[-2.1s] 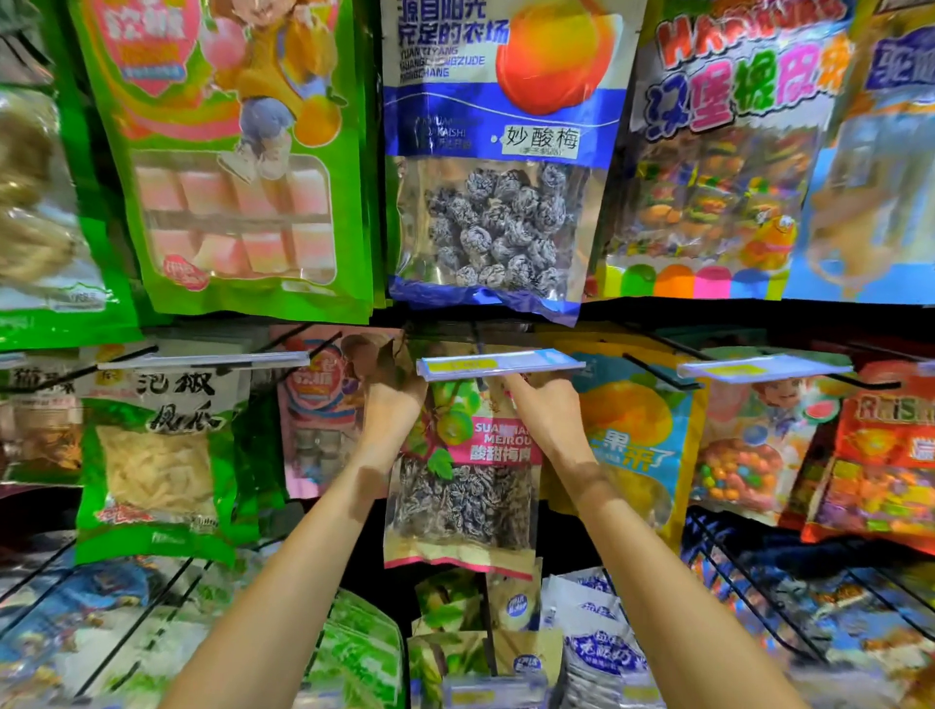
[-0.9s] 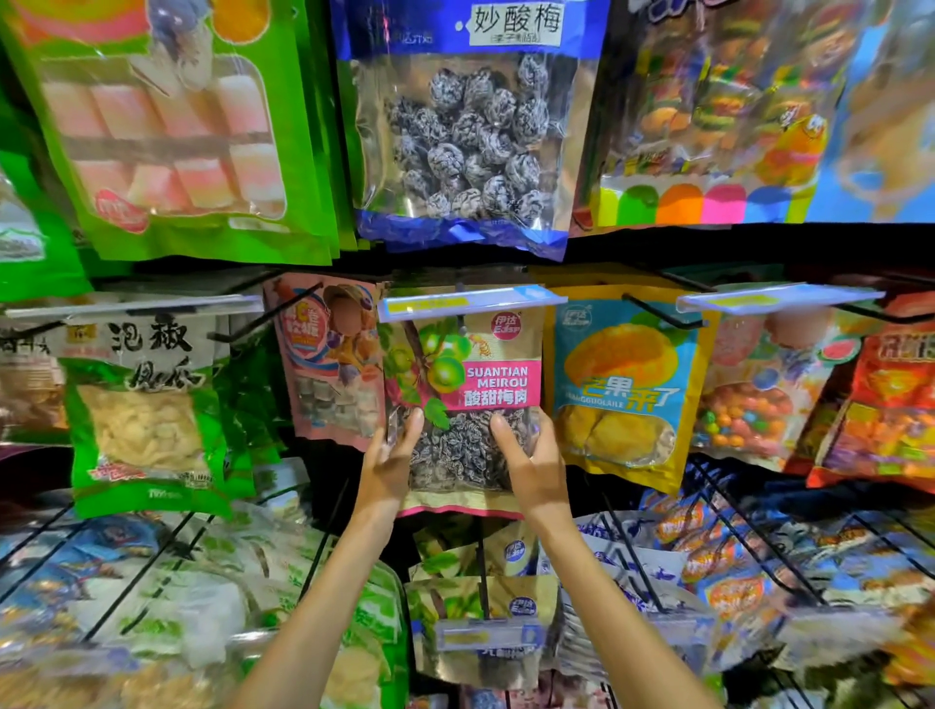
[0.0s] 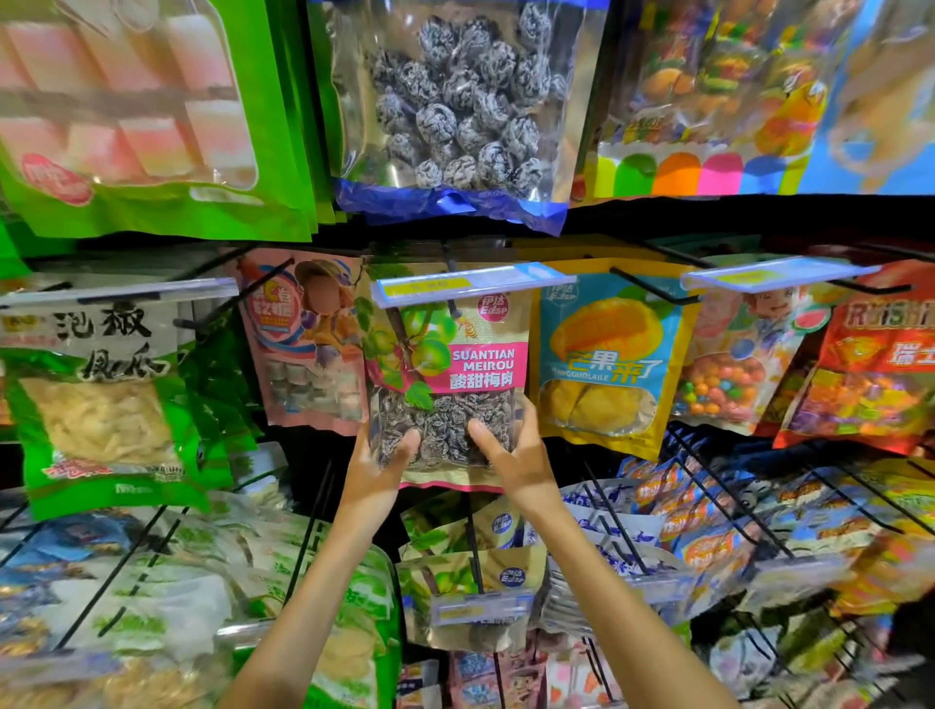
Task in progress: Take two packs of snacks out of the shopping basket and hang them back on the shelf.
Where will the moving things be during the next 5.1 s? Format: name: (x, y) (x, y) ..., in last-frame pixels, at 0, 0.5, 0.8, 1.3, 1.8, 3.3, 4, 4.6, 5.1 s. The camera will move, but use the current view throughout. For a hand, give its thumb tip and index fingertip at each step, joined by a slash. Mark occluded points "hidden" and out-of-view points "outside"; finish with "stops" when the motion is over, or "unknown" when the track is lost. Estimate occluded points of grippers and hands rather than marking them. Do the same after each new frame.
yellow and blue dried mango pack: (608, 360) (608, 360) (608, 360) (608, 360) (608, 360) (598, 361) (586, 349) (591, 349) (594, 348)
left hand: (423, 427)/(384, 399) (427, 432)/(377, 414) (418, 475)/(359, 440) (495, 562)/(452, 511) (602, 520)/(560, 479) (552, 388)/(535, 386) (551, 397)/(530, 413) (557, 405)/(544, 413) (604, 463)/(573, 458)
right hand: (470, 424)/(511, 390) (474, 425)/(510, 390) (506, 467)/(531, 434) (619, 532)/(618, 475) (705, 516)/(708, 475) (630, 340)/(646, 367) (617, 393)/(647, 417) (618, 401)/(651, 419) (682, 456)/(683, 426)

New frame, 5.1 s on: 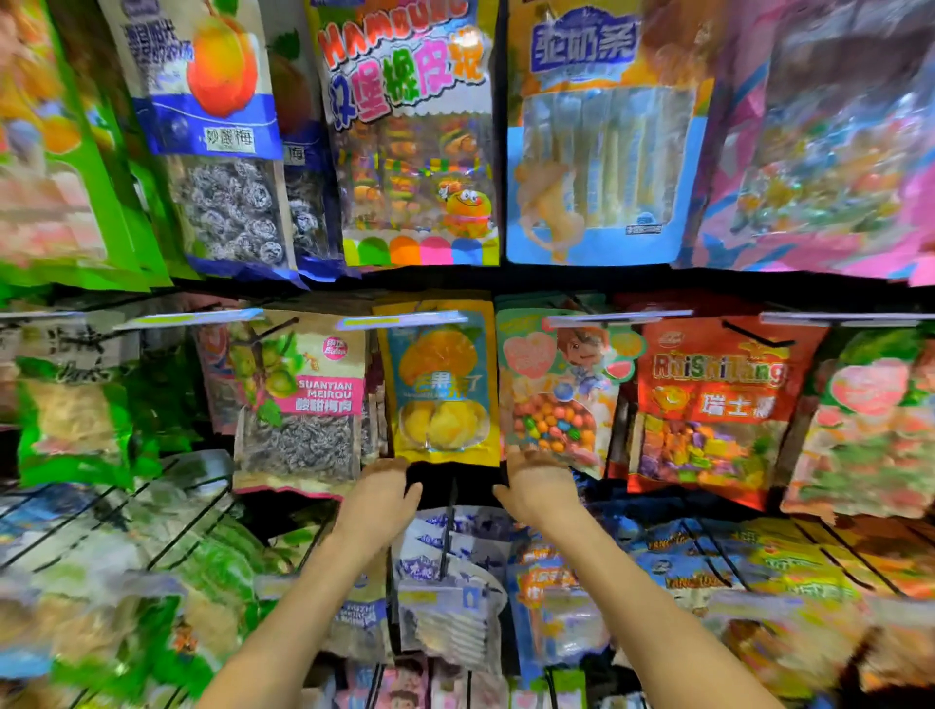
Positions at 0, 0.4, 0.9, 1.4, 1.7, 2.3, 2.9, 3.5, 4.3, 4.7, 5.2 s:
left hand: (422, 479)/(407, 475) (472, 502)/(455, 473) (533, 479)/(514, 449) (527, 402)/(504, 384) (522, 394)/(488, 379) (515, 388)/(500, 410) (516, 421)/(507, 445) (527, 423)/(514, 449) (508, 432)/(499, 454) (499, 486)/(473, 463) (568, 514)/(540, 476)
right hand: (497, 481)/(516, 458) (564, 514)/(574, 467) (626, 500)/(636, 451) (613, 412)/(638, 391) (610, 393)/(642, 381) (597, 371)/(614, 406) (579, 435)/(598, 461) (585, 418)/(589, 444) (588, 442)/(606, 468) (604, 487)/(615, 463) (684, 518)/(684, 472)

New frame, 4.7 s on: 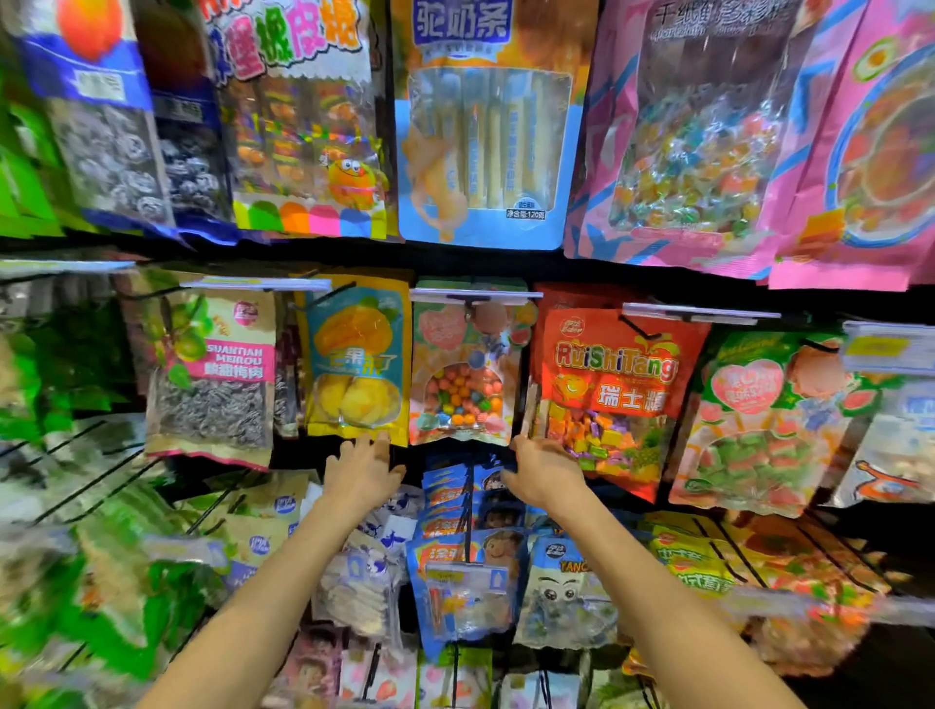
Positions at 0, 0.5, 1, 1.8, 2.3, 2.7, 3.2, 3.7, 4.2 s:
left hand: (404, 463)/(385, 440) (457, 492)/(437, 455) (551, 460)/(527, 427) (560, 335)/(554, 345) (565, 318)/(558, 312) (572, 375)/(553, 392) (566, 376)/(557, 406) (579, 401)/(538, 396) (529, 494)/(496, 459)
right hand: (504, 470)/(521, 448) (564, 502)/(575, 459) (659, 476)/(672, 433) (657, 351)/(654, 382) unknown

